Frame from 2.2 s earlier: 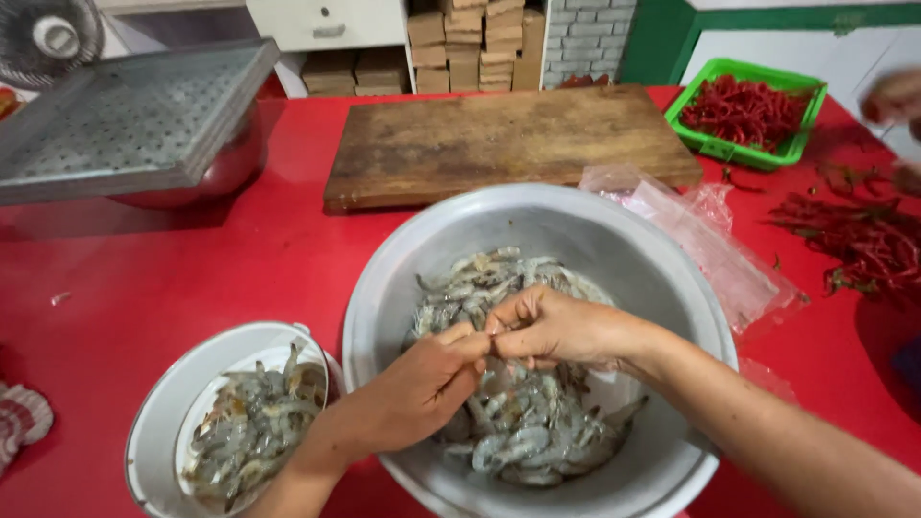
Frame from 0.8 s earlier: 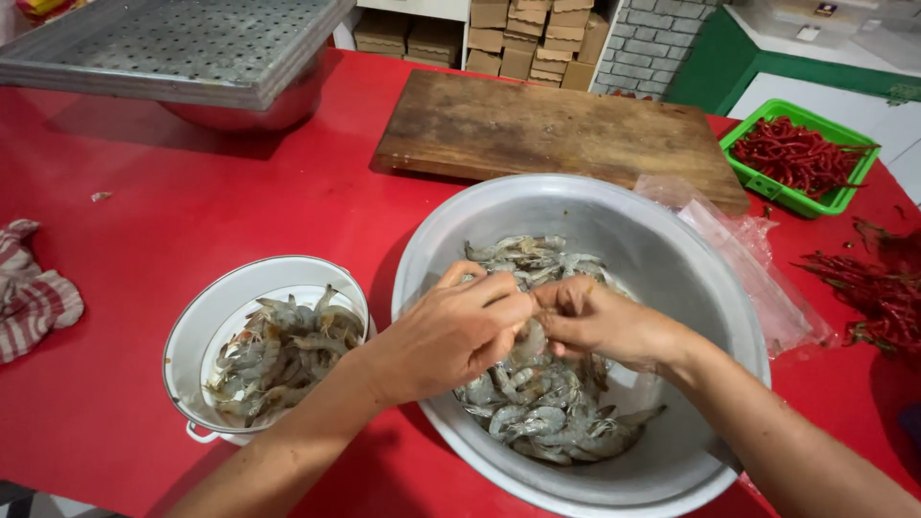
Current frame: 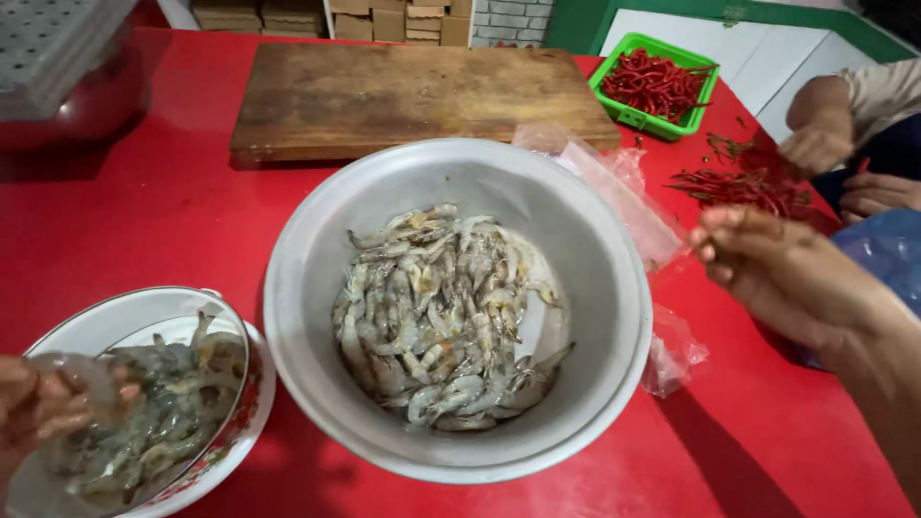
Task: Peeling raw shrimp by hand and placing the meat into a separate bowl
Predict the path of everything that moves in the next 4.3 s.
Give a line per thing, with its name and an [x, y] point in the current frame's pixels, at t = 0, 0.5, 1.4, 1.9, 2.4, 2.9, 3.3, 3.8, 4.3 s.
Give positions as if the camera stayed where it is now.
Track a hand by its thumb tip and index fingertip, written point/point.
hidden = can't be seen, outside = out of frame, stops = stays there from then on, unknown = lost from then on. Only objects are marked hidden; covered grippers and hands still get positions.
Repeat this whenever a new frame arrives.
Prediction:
raw grey shrimp: [89, 380] [156, 388] hidden hidden hidden hidden hidden hidden hidden
raw grey shrimp: hidden hidden hidden hidden hidden [399, 272] [416, 272] [419, 293] [413, 294]
left hand: [36, 367]/[57, 392] [125, 386]/[148, 405] [215, 352]/[238, 311] [352, 262]/[365, 233] [364, 265]/[380, 245] [384, 251]/[411, 269] [400, 285]/[413, 307] [408, 305]/[406, 311] [427, 302]/[417, 289]
right hand: [715, 237]/[702, 225] [646, 259]/[646, 256] [713, 261]/[701, 245] [438, 238]/[437, 238] [385, 246]/[401, 231] [413, 241]/[407, 231] [439, 269]/[407, 237] [443, 290]/[440, 287] [443, 297]/[441, 280]

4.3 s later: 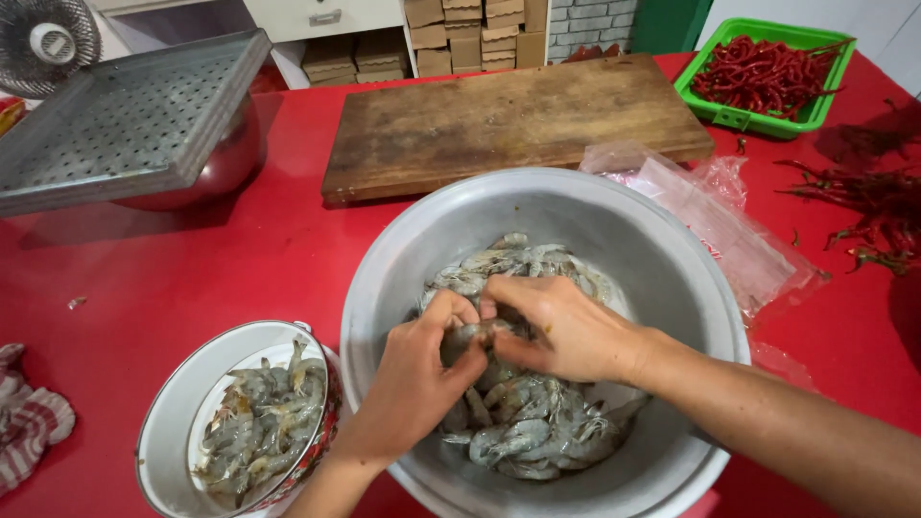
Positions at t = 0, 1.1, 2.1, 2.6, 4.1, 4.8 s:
raw grey shrimp: [466, 335] [462, 337] [462, 339] [453, 330] [445, 301] [445, 307]
shrimp head with shell: hidden hidden hidden hidden [549, 244] [760, 301]
left hand: [480, 344]/[469, 331] [468, 349]/[461, 338] [477, 346]/[464, 337] [470, 341]/[459, 336] [448, 306]/[448, 298] [442, 319]/[450, 306]
right hand: [497, 339]/[493, 322] [490, 330]/[491, 326] [481, 336]/[494, 332] [477, 323]/[474, 322] [563, 244]/[541, 230] [768, 310]/[762, 287]

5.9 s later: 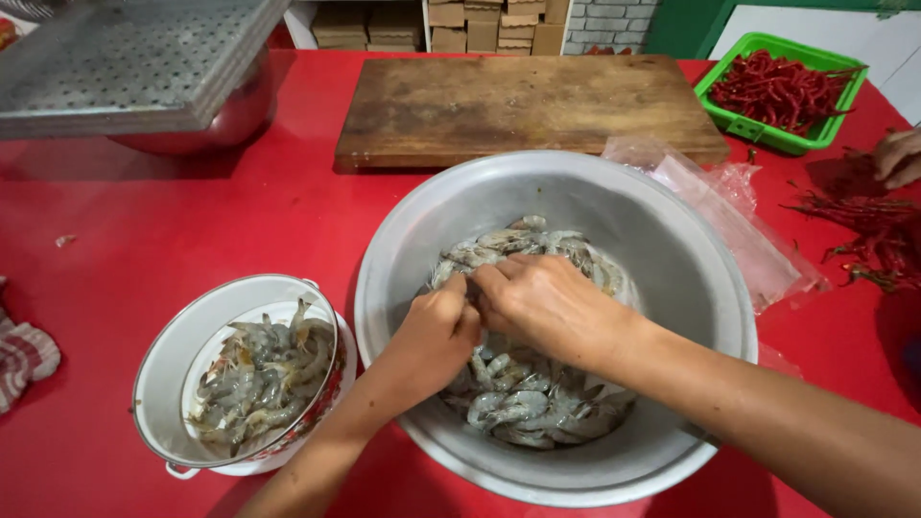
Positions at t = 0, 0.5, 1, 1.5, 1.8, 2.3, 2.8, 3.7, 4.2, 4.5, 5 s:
raw grey shrimp: [473, 292] [476, 299] [472, 297] [481, 292] [489, 295] [488, 278] [479, 280] [479, 279] [476, 283] [480, 287] [488, 292]
left hand: [470, 307]/[470, 313] [479, 310]/[470, 312] [472, 304]/[469, 310] [486, 307]/[488, 315] [484, 298]/[501, 302] [474, 272]/[462, 262] [483, 286]/[474, 301] [484, 289]/[479, 305] [464, 287]/[480, 300] [472, 291]/[482, 320] [495, 302]/[473, 329]
right hand: [490, 307]/[492, 293] [493, 310]/[495, 306] [494, 305]/[491, 297] [499, 299]/[496, 290] [504, 283]/[495, 280] [504, 281]/[500, 262] [499, 291]/[497, 276] [491, 288]/[501, 273] [497, 292]/[499, 281] [514, 262]/[494, 265] [501, 294]/[494, 287]

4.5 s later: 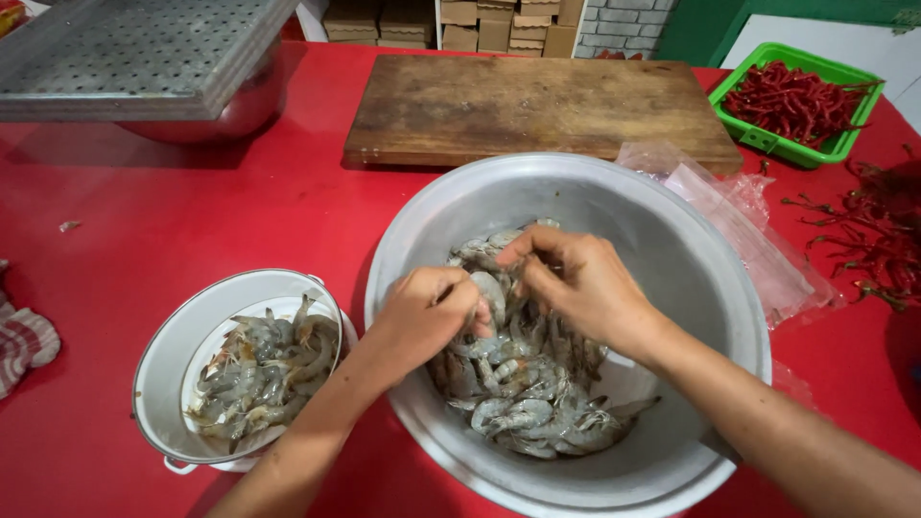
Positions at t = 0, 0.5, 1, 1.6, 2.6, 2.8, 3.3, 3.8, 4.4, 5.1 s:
raw grey shrimp: [489, 291] [496, 296] [502, 294] [500, 295] [501, 291] [502, 290] [500, 291] [504, 283] [508, 278] [506, 264]
left hand: [481, 294]/[490, 324] [504, 306]/[479, 333] [513, 311]/[493, 332] [506, 314]/[489, 295] [501, 317]/[496, 281] [507, 316]/[501, 275] [498, 321]/[496, 284] [509, 305]/[501, 281] [532, 301]/[492, 276] [496, 277]/[507, 262]
right hand: [524, 267]/[504, 269] [509, 298]/[502, 291] [515, 293]/[507, 284] [513, 294]/[508, 274] [521, 296]/[506, 277] [522, 289]/[515, 277] [520, 294]/[506, 280] [524, 294]/[515, 277] [518, 265]/[521, 259] [521, 284]/[525, 270]

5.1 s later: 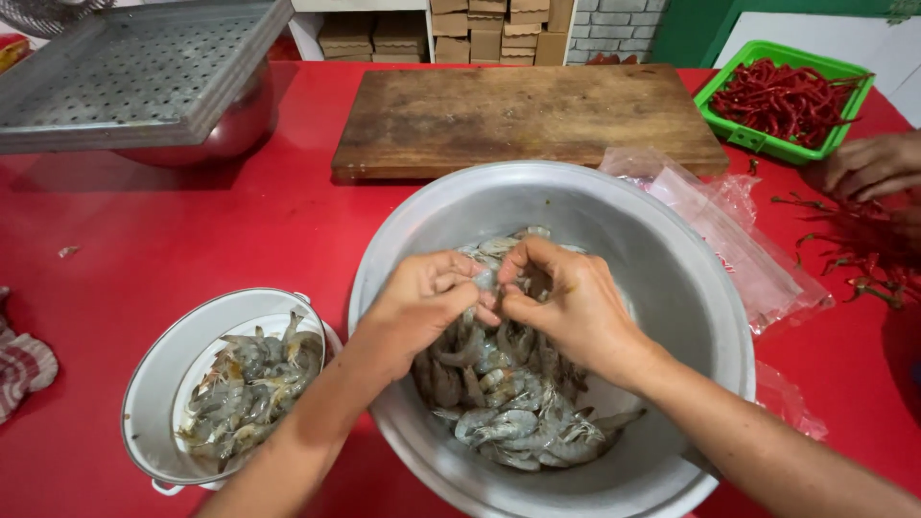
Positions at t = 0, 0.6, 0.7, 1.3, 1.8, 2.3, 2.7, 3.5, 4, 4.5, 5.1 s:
raw grey shrimp: [486, 279] [483, 284] [483, 277] [503, 270] [486, 273] [478, 319] [473, 330] [507, 331] [517, 335] [481, 276] [263, 298]
left hand: [477, 292]/[489, 276] [465, 282]/[474, 278] [470, 282]/[481, 292] [479, 296]/[473, 304] [456, 279]/[471, 304] [463, 301]/[454, 321] [468, 297]/[457, 325] [472, 328]/[511, 296] [488, 323]/[490, 337] [446, 266]/[458, 289] [215, 302]/[232, 318]
right hand: [501, 299]/[505, 284] [523, 256]/[501, 270] [508, 264]/[492, 273] [505, 283]/[491, 287] [485, 301]/[489, 312] [483, 301]/[482, 289] [485, 326]/[494, 315] [500, 311]/[520, 320] [505, 349]/[506, 359] [539, 242]/[524, 254] [786, 256]/[764, 269]

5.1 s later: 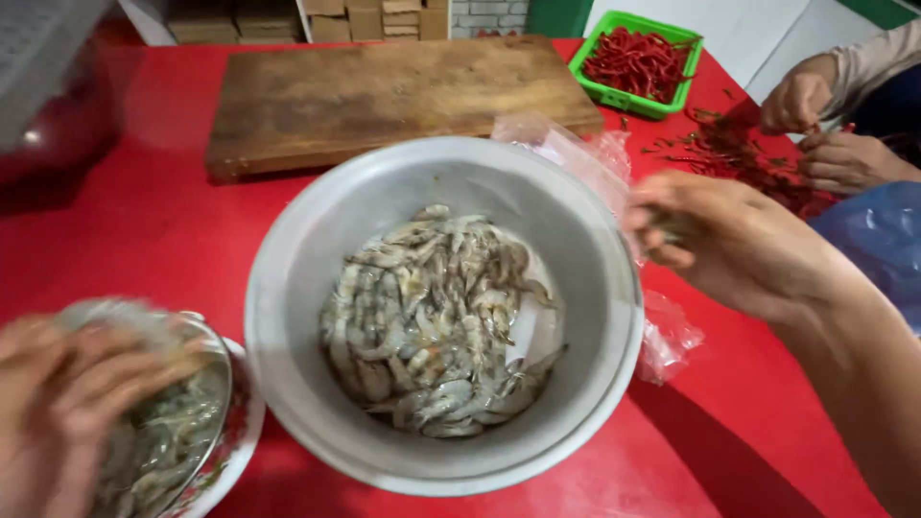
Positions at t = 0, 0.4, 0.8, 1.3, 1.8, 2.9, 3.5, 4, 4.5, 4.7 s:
raw grey shrimp: [137, 328] [125, 426] [155, 408] [166, 410] [179, 412] stops
raw grey shrimp: hidden hidden hidden hidden hidden [417, 254] [399, 248] [397, 268] [404, 268] [411, 265]
left hand: [70, 344]/[99, 359] [84, 427]/[104, 439] [133, 419]/[132, 414] [276, 358]/[279, 329] [393, 319]/[395, 322] [412, 293]/[412, 261] [388, 263]/[381, 280] [406, 268]/[398, 288] [405, 272]/[409, 284] [397, 266]/[404, 272]
right hand: [648, 195]/[633, 209] [655, 282]/[646, 254] [636, 262]/[636, 261] [568, 260]/[544, 251] [455, 350]/[459, 333] [427, 284]/[408, 239] [417, 272]/[415, 246] [412, 276]/[428, 268] [427, 265]/[428, 257] [430, 248]/[421, 256]

